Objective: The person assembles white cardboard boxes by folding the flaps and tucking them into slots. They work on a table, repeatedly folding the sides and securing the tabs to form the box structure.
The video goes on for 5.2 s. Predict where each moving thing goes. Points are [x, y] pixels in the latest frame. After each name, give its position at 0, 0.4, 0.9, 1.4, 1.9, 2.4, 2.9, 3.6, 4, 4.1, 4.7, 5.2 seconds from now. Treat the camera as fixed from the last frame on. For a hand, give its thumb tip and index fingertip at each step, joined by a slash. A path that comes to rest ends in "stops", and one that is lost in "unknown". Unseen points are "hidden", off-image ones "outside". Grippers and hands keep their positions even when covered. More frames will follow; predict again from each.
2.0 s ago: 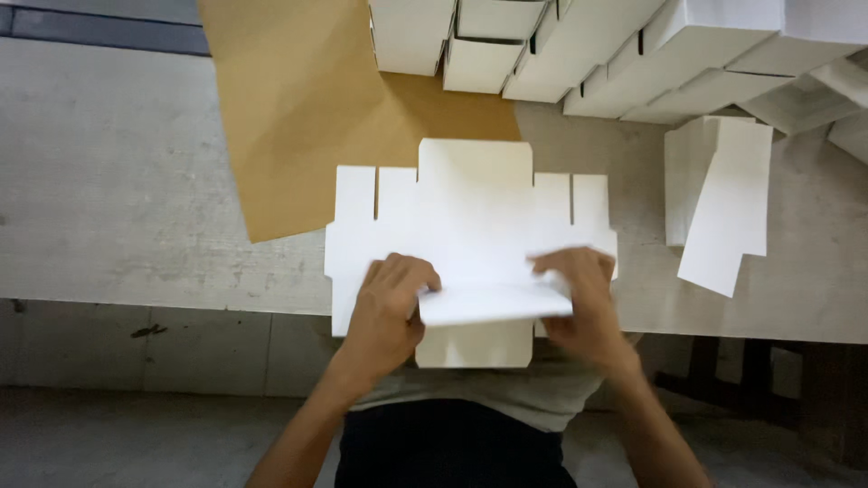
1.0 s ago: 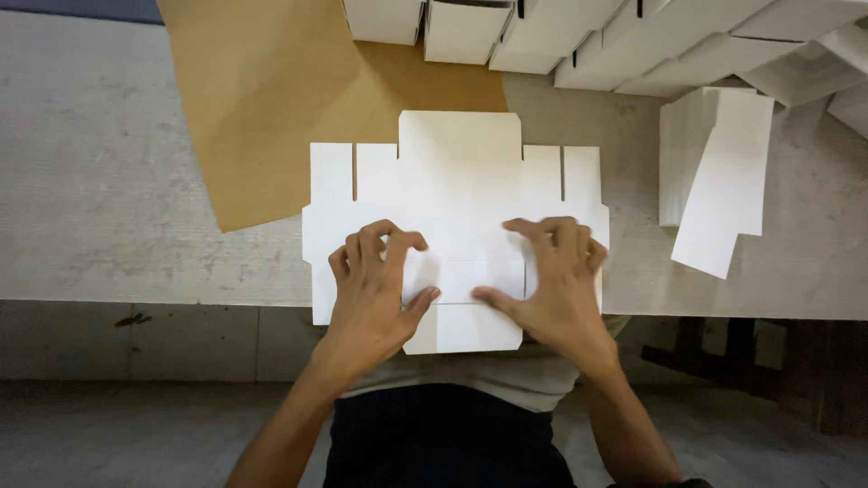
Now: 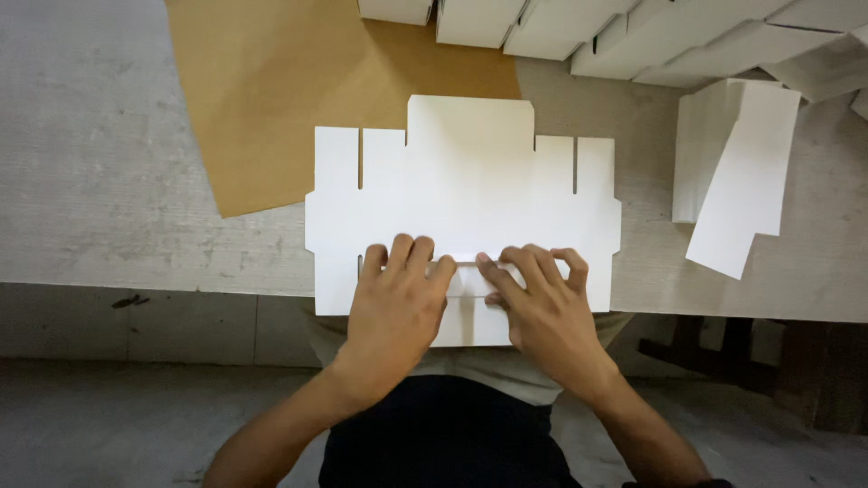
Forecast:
white cardboard box blank: [465, 217] [468, 220] [467, 220] [451, 290] [460, 230] [463, 210] [458, 215] [458, 197] [463, 204] [461, 207] [466, 198] [468, 201]
left hand: [437, 287]/[440, 274] [442, 291]/[445, 260] [456, 300]/[448, 255] [388, 348]/[399, 355] [421, 328]/[420, 260] [446, 316]/[439, 218] [420, 259]/[419, 213] [435, 255]/[419, 229] [435, 316]/[427, 314] [444, 309]/[426, 304] [443, 288]/[446, 245] [453, 274]/[454, 254]
right hand: [485, 299]/[486, 273] [455, 305]/[460, 256] [560, 289]/[557, 258] [616, 324]/[633, 307] [527, 365]/[512, 337] [506, 278]/[518, 247] [438, 294]/[448, 205] [490, 275]/[490, 205] [506, 314]/[491, 316] [494, 311]/[486, 305] [463, 307]/[464, 226] [477, 300]/[476, 258]

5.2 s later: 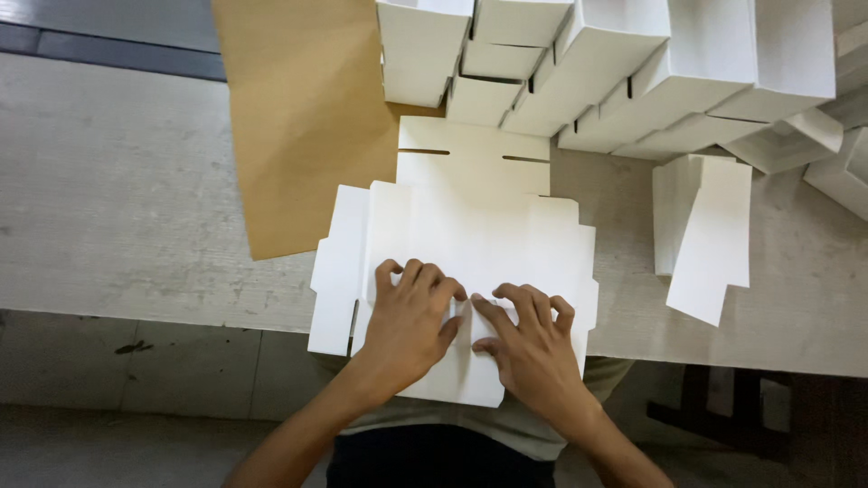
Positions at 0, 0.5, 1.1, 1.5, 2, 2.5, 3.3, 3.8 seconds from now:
white cardboard box blank: [471, 251] [474, 254] [466, 252] [438, 300] [484, 277] [484, 260] [480, 256] [486, 265]
left hand: [456, 316]/[458, 297] [454, 332]/[453, 320] [423, 338]/[452, 329] [293, 422]/[307, 397] [313, 261]/[355, 219] [420, 327]/[431, 290] [436, 281]/[430, 237] [451, 286]/[426, 222]
right hand: [478, 342]/[477, 301] [466, 352]/[468, 311] [604, 324]/[586, 277] [572, 348]/[601, 331] [571, 363]/[525, 306] [539, 342]/[526, 306] [448, 293]/[471, 258] [519, 299]/[566, 234]

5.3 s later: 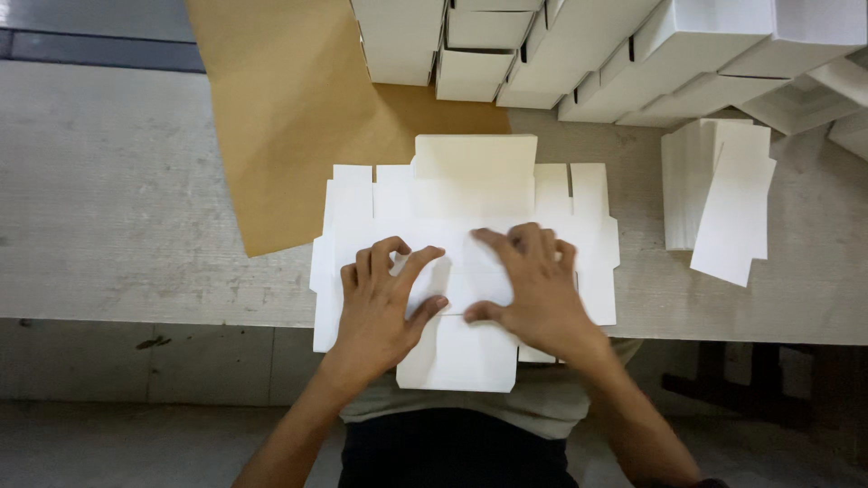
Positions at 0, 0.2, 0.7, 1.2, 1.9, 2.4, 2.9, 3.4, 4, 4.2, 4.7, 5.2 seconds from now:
white cardboard box blank: [472, 244] [472, 245] [473, 242] [474, 244] [470, 248] [465, 279] [471, 280] [478, 256] [475, 248] [477, 246] [475, 248] [471, 252]
left hand: [444, 299]/[439, 253] [444, 296]/[447, 262] [442, 298]/[448, 284] [446, 310]/[454, 278] [423, 312]/[452, 308] [367, 240]/[375, 236] [349, 236]/[369, 207] [439, 334]/[434, 269] [453, 305]/[440, 271] [452, 304]/[445, 267] [447, 297]/[449, 252] [445, 355]/[436, 346]
right hand: [468, 319]/[478, 235] [506, 315]/[527, 226] [509, 312]/[492, 281] [465, 331]/[471, 276] [620, 303]/[603, 257] [558, 396]/[551, 380] [521, 432]/[482, 406] [528, 358]/[499, 326] [485, 290]/[476, 252] [465, 314]/[477, 247] [503, 313]/[518, 236] [489, 356]/[504, 346]

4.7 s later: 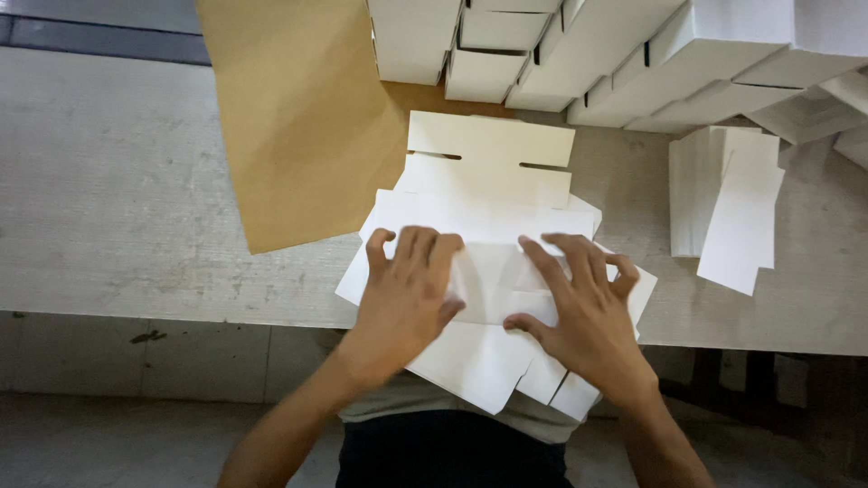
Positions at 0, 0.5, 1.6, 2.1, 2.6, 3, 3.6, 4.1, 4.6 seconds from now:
white cardboard box blank: [483, 251] [479, 255] [475, 249] [476, 251] [475, 246] [473, 244] [476, 308] [475, 297] [473, 296]
left hand: [454, 299]/[457, 255] [451, 359]/[442, 349] [457, 313]/[452, 311] [454, 359]/[463, 312] [440, 321]/[445, 296] [443, 331]/[469, 301] [390, 348]/[422, 355] [389, 298]/[405, 317] [407, 306]/[419, 307]
right hand: [510, 317]/[527, 240] [495, 361]/[510, 351] [462, 341]/[476, 313] [468, 351]/[473, 318] [480, 340]/[499, 321] [507, 310]/[498, 296] [541, 290]/[586, 227] [558, 332]/[520, 288] [556, 312]/[512, 307]

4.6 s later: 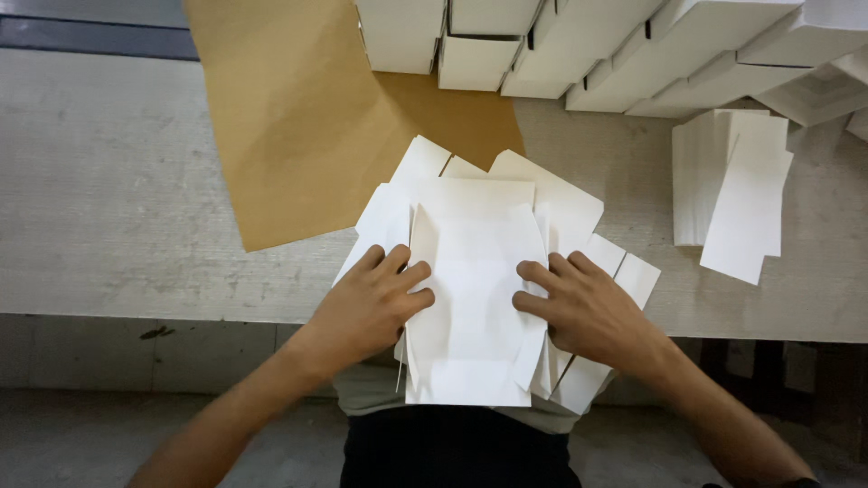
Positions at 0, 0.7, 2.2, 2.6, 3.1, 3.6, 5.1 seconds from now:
white cardboard box blank: [472, 290] [479, 278] [479, 270] [478, 256] [480, 251] [476, 249] [464, 253]
left hand: [405, 301]/[417, 302] [432, 322]/[416, 314] [426, 343]/[453, 311] [429, 328]/[450, 315] [436, 312]/[444, 251] [448, 285]/[469, 256] [439, 331]/[417, 308]
right hand: [557, 304]/[511, 300] [508, 327]/[539, 318] [561, 424]/[511, 323] [525, 321]/[508, 313] [519, 306]/[556, 268] [521, 316]/[527, 292] [513, 321]/[529, 298]

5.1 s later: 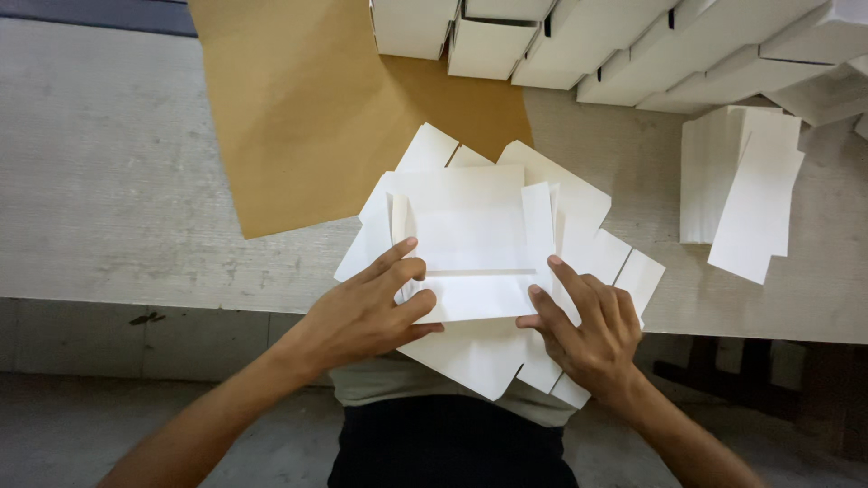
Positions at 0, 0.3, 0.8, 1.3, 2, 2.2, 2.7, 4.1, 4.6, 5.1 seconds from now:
white cardboard box blank: [469, 245] [470, 245] [471, 243] [486, 245] [490, 251] [489, 252] [491, 250] [473, 237] [465, 251] [470, 248]
left hand: [442, 325]/[421, 300] [450, 323]/[413, 307] [442, 321]/[421, 306] [431, 289]/[407, 301] [457, 332]/[463, 305] [465, 336]/[461, 317] [468, 327]/[459, 318] [468, 322]/[438, 299] [423, 324]/[464, 313] [493, 390]/[463, 310]
right hand: [518, 316]/[534, 293] [509, 315]/[538, 301] [528, 306]/[541, 302] [506, 338]/[522, 324] [495, 349]/[489, 316] [498, 348]/[492, 316] [499, 343]/[493, 324] [505, 327]/[510, 326] [536, 302]/[520, 292] [496, 329]/[497, 316]

